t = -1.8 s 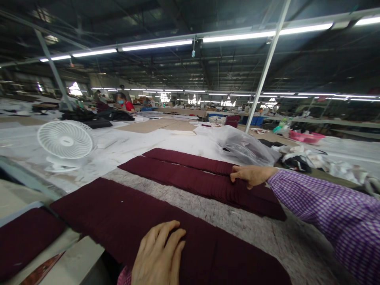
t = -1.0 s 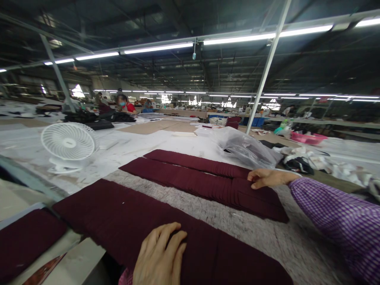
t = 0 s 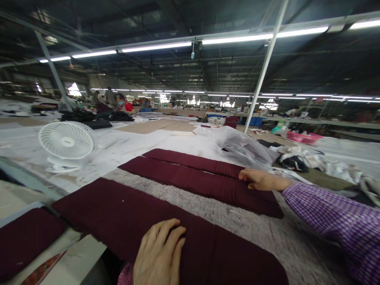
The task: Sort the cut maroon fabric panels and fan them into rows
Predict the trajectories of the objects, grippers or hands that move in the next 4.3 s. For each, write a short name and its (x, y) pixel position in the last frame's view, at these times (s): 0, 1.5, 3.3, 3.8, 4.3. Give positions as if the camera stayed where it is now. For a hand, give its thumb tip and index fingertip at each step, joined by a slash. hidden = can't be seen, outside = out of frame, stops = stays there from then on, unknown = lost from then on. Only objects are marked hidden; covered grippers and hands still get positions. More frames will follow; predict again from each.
left hand: (177, 238)/(183, 229) (176, 234)/(184, 228) (212, 206)/(217, 203) (250, 216)/(249, 207) (250, 217)/(250, 209)
right hand: (242, 185)/(240, 180) (255, 183)/(256, 182) (258, 190)/(253, 185) (254, 188)/(255, 187) (250, 186)/(256, 187)

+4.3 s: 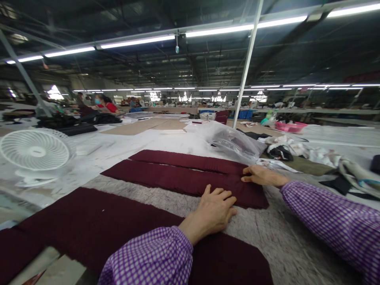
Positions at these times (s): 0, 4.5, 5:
left hand: (237, 211)/(238, 202) outside outside

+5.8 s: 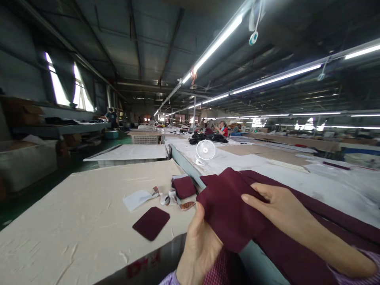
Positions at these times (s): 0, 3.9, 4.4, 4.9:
stack of maroon fabric panels: (230, 207) (224, 262) outside outside
left hand: (204, 202)/(220, 196) (211, 252)/(198, 237) (226, 275)/(215, 265) (225, 276)/(215, 267)
right hand: (241, 194)/(255, 207) outside/(251, 255) outside/(254, 284) outside/(244, 283)

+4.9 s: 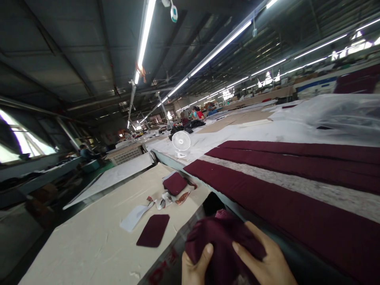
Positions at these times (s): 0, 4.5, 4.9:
left hand: (214, 242)/(210, 238) (183, 229)/(210, 204) (191, 227)/(212, 212)

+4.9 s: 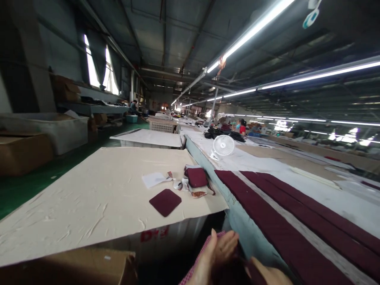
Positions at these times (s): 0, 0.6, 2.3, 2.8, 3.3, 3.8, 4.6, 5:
stack of maroon fabric panels: hidden outside (249, 275) outside outside outside outside outside
left hand: (210, 230)/(232, 232) (203, 222)/(225, 232) unknown

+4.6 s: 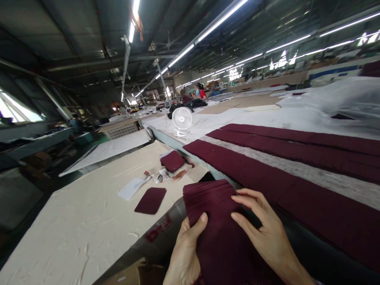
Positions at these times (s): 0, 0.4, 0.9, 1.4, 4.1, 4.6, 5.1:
stack of maroon fabric panels: (217, 230) (215, 231) (215, 232) (215, 223) (225, 238) (233, 239) (219, 236)
left hand: (207, 212)/(209, 211) (208, 217)/(207, 213) (210, 219)/(209, 215) (208, 215)/(206, 210) unknown
right hand: (235, 209)/(232, 200) (235, 215)/(230, 204) (232, 223)/(231, 214) (230, 214)/(223, 197) (239, 227)/(231, 223) (237, 214)/(231, 220) (240, 225)/(229, 224)

